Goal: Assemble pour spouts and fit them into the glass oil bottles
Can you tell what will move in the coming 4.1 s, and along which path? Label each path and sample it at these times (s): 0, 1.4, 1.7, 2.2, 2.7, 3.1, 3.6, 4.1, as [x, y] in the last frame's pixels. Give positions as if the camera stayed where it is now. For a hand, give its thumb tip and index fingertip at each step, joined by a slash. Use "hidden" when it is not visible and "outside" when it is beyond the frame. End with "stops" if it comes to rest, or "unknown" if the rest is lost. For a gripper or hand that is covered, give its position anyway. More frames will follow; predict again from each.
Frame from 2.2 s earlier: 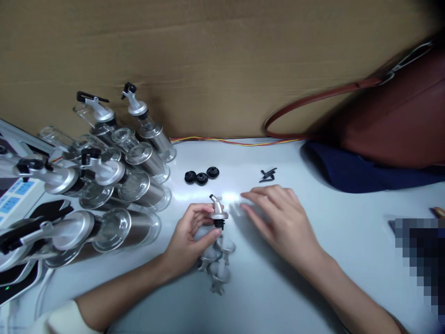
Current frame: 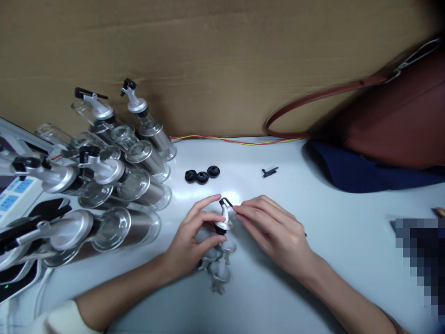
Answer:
black spout lever: [227, 202] [225, 201] [220, 203] [218, 208] [218, 207] [221, 210] [229, 204] [228, 203]
left hand: [224, 237]/[225, 223] [219, 233]/[224, 216] [216, 226]/[219, 218] [219, 227]/[220, 218] [221, 234]/[223, 217] [218, 241]/[225, 224] [222, 236]/[221, 220] [222, 237]/[220, 222]
right hand: [246, 216]/[231, 214] [234, 222]/[230, 204] [241, 222]/[229, 215] [235, 228]/[223, 214] [233, 233]/[221, 219] [233, 240]/[227, 226] [231, 234]/[224, 222] [232, 237]/[215, 222]

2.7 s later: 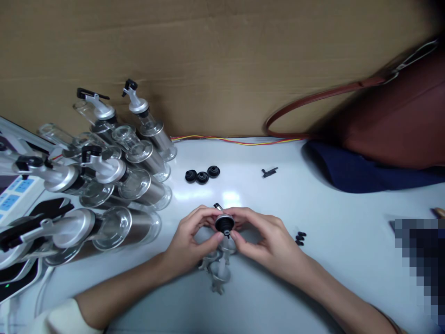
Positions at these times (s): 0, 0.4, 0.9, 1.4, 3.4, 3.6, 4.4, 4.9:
silver pour spout with black stopper: [224, 222] [225, 226] [226, 222] [226, 223] [311, 219] [322, 219] [324, 204] [301, 192]
black spout lever: [218, 207] [221, 210] [229, 203] [228, 203] [339, 195] [363, 199] [358, 161] [324, 158]
glass oil bottle: [145, 156] [145, 156] [145, 156] [145, 156] hidden hidden [240, 215] [254, 214]
right hand: [233, 232]/[221, 218] [233, 239]/[227, 225] [231, 234]/[224, 221] [232, 236]/[215, 221] [297, 233]/[316, 221] [302, 231]/[341, 222] unknown

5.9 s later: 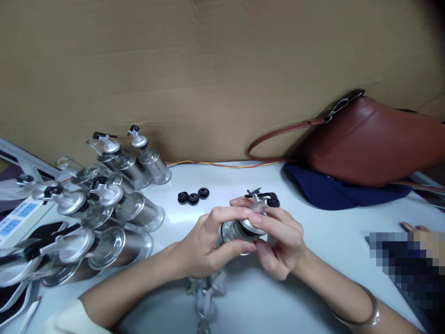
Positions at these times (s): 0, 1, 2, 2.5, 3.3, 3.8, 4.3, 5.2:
silver pour spout with black stopper: [254, 223] [252, 224] [251, 226] [248, 223] [172, 163] [134, 165] [130, 162] [130, 162]
black spout lever: [266, 198] [260, 200] [259, 221] [258, 217] [171, 146] [129, 154] [125, 153] [120, 151]
glass oil bottle: [237, 236] [236, 236] [241, 239] [239, 237] [181, 191] [153, 187] [151, 186] [147, 182]
left hand: [251, 250]/[255, 217] [248, 251]/[252, 221] [247, 243]/[255, 238] [252, 245]/[250, 231] outside [267, 321]/outside [251, 273]/[255, 282] [253, 262]/[271, 257]
right hand: [259, 238]/[245, 220] [260, 241]/[253, 223] [243, 237]/[234, 223] [246, 237]/[238, 235] [176, 180]/[159, 179] [130, 172]/[129, 176] [153, 173]/[121, 171] unknown

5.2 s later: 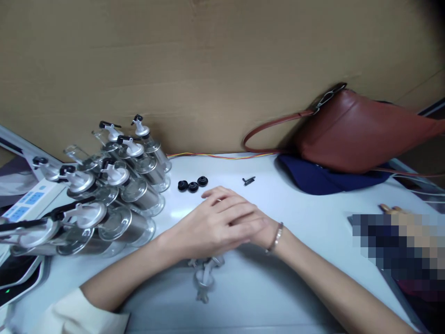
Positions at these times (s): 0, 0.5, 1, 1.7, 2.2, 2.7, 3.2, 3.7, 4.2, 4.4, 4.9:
silver pour spout body: [215, 261] [216, 255] [219, 228] [217, 212] [217, 215] [221, 221] stops
small black spout cap: [275, 231] [275, 231] hidden hidden [275, 227] [258, 211] [236, 203] [227, 211] stops
left hand: [245, 230]/[260, 225] [206, 198]/[206, 197] [205, 197]/[207, 201] [211, 201]/[209, 206] [213, 202]/[210, 208] [221, 211]/[216, 213] [222, 216]/[219, 216] [222, 218]/[221, 218] [223, 217]/[221, 217] [221, 214]/[218, 215] [221, 216]/[222, 215]

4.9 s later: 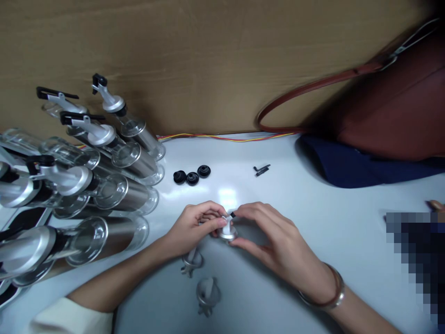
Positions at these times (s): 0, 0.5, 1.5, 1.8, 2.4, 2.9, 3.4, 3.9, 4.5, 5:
silver pour spout body: [227, 231] [227, 231] [226, 220] [235, 218] [240, 216] [260, 206] [249, 213] [245, 215] [240, 214] [238, 218]
small black spout cap: [232, 214] [231, 215] [228, 206] [236, 204] [242, 200] [281, 199] [271, 231] [268, 229] [260, 220] hidden
black rubber stopper: [192, 178] [192, 178] [192, 178] [192, 178] [199, 187] [224, 209] [223, 206] [225, 209] [226, 210] [226, 215]
left hand: [227, 222]/[228, 218] [226, 223]/[227, 221] [225, 216]/[223, 212] [211, 200]/[216, 198] [195, 187]/[198, 190] [222, 199]/[219, 204] [220, 199]/[217, 204] [221, 199]/[216, 205] [224, 215]/[218, 205] [227, 224]/[223, 208]
right hand: [233, 238]/[234, 220] [233, 239]/[232, 225] [237, 234]/[218, 224] [240, 231]/[229, 225] [246, 230]/[236, 224] [261, 221]/[268, 218] [248, 222]/[251, 219] [250, 221]/[249, 219] [249, 219]/[242, 219] [254, 223]/[239, 228]

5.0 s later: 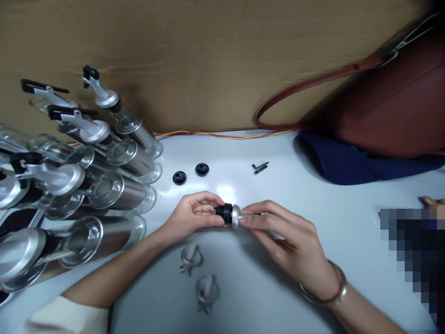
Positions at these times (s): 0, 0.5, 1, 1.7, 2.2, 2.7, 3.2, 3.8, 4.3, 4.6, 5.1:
silver pour spout body: [237, 216] [234, 223] [231, 224] [234, 209] [232, 216] [232, 218] [230, 223] [226, 226] [234, 211] [230, 208] [230, 207]
small black spout cap: hidden hidden hidden hidden hidden hidden hidden hidden [243, 195] [226, 191] [226, 191]
black rubber stopper: [225, 213] [223, 221] [221, 223] [230, 211] [231, 220] [232, 222] [230, 228] [226, 231] [230, 219] stops
left hand: [227, 223]/[222, 207] [226, 232]/[219, 217] [228, 235]/[221, 220] [220, 211]/[224, 207] [232, 224]/[225, 210] [232, 229]/[228, 213] [227, 240]/[226, 220] [222, 245]/[212, 224] [229, 224]/[227, 204] stops
right hand: [253, 221]/[239, 227] [248, 228]/[236, 234] [235, 228]/[234, 233] [238, 221]/[233, 205] [235, 225]/[226, 213] [236, 228]/[227, 213] [237, 237]/[229, 225] [233, 241]/[228, 231] [240, 224]/[241, 219] [240, 220]/[236, 211] [258, 201]/[253, 189]

